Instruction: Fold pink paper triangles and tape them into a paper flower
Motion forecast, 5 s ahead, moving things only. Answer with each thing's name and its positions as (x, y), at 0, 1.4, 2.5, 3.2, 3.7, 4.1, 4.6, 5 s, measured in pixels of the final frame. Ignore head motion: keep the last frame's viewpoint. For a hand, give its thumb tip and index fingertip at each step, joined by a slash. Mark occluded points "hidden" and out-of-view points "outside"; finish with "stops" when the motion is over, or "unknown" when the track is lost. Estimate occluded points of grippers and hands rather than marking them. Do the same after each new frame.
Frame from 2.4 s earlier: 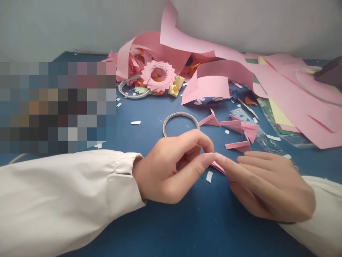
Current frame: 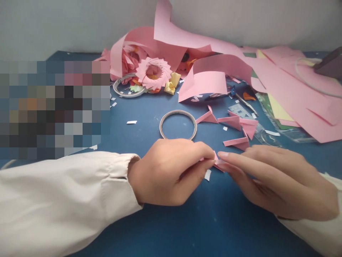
joined pink paper triangles: (217, 163) (210, 161) (210, 159) (207, 158) stops
left hand: (207, 164)/(213, 168) (194, 160)/(192, 163) (199, 159)/(191, 164) (200, 178)/(197, 167) (198, 180)/(205, 164) (199, 184)/(200, 168) (197, 181)/(200, 168) (195, 182)/(195, 171)
right hand: (228, 164)/(221, 157) (232, 188)/(217, 171) (213, 179)/(208, 166) (213, 178)/(206, 166) (224, 171)/(209, 160) (221, 172)/(208, 163) (213, 180)/(204, 160) (219, 172)/(207, 158)

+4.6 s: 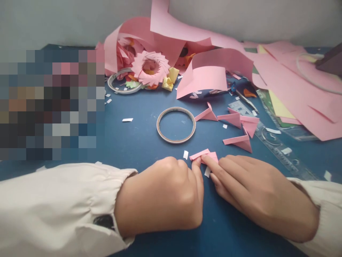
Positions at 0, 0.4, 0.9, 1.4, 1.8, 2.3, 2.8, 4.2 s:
joined pink paper triangles: (205, 156) (204, 159) (204, 158) (209, 157) (217, 162) (212, 168) (218, 176) (209, 185)
left hand: (195, 182)/(199, 169) (193, 183)/(193, 172) (198, 181)/(200, 166) (200, 168)/(192, 162) (210, 170)/(207, 165) (206, 168)/(197, 172) (210, 172)/(209, 178) (222, 166)/(208, 180)
right hand: (211, 181)/(203, 160) (218, 173)/(205, 158) (213, 175)/(203, 162) (214, 162)/(207, 149) (228, 170)/(214, 163) (215, 166)/(219, 169) (219, 167)/(223, 183) (219, 166)/(215, 159)

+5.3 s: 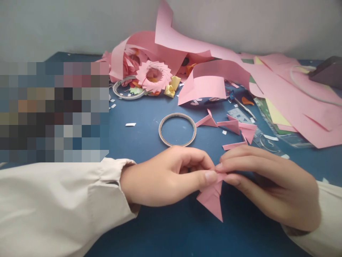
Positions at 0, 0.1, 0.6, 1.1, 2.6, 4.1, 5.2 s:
joined pink paper triangles: (213, 194) (211, 188) (213, 192) (210, 187) (212, 191) (206, 179) (205, 179)
thin roll of tape: (177, 131) (177, 131) (177, 131) (177, 131) (177, 131) (178, 129) (185, 141)
left hand: (223, 175)/(219, 186) (224, 175)/(217, 183) (212, 176)/(209, 193) (209, 176)/(207, 187) (210, 179)/(198, 193) (187, 143)/(178, 148) (202, 158)/(186, 163)
right hand: (224, 175)/(219, 174) (225, 171)/(218, 171) (223, 173)/(218, 175) (217, 171)/(221, 178) (216, 168)/(216, 178) (216, 162)/(216, 169) (224, 166)/(202, 145)

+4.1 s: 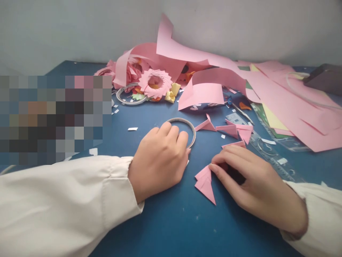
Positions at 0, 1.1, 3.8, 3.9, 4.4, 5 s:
thin roll of tape: (178, 134) (185, 145) (181, 140) (180, 143) (177, 136) (177, 136)
left hand: (187, 147)/(178, 152) (201, 162)/(186, 167) (194, 144)/(182, 163) (195, 149)/(181, 166) (194, 151)/(202, 154) (198, 158)/(203, 165)
right hand: (215, 166)/(215, 172) (222, 170)/(201, 149) unknown

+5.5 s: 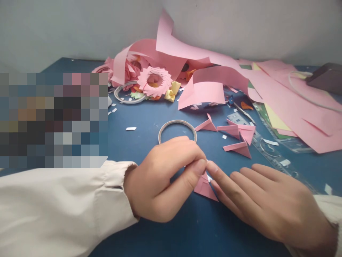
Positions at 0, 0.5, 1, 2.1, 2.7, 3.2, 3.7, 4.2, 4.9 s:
left hand: (200, 162)/(205, 179) (202, 172)/(216, 185) (204, 169)/(213, 183) (206, 174)/(215, 184) (199, 169)/(207, 183) (201, 160)/(198, 182) (201, 162)/(211, 158) (205, 160)/(207, 168) (205, 151)/(203, 164)
right hand: (215, 185)/(206, 163) (219, 188)/(208, 172) (220, 187)/(209, 173) (221, 192)/(208, 165) (221, 191)/(204, 164) (223, 189)/(213, 158) (222, 188)/(207, 160) (223, 188)/(205, 163) (220, 184)/(207, 154)

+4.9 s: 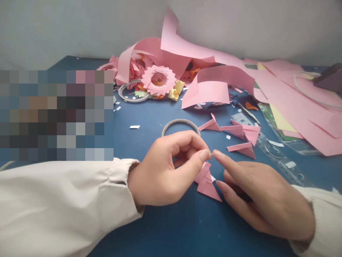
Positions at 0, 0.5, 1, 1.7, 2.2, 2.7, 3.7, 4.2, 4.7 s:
left hand: (209, 151)/(208, 164) (211, 153)/(210, 164) (213, 156)/(220, 167) (219, 156)/(221, 166) (207, 147)/(224, 153) (203, 155)/(224, 158) (212, 160)/(221, 162) (206, 159)/(208, 178) (202, 158)/(210, 165)
right hand: (224, 184)/(211, 154) (224, 184)/(205, 160) (225, 189)/(209, 159) (225, 193)/(220, 153) (219, 173)/(213, 143) (220, 174)/(217, 146) (229, 195)/(218, 146) (226, 195)/(213, 151) (231, 179)/(222, 137)

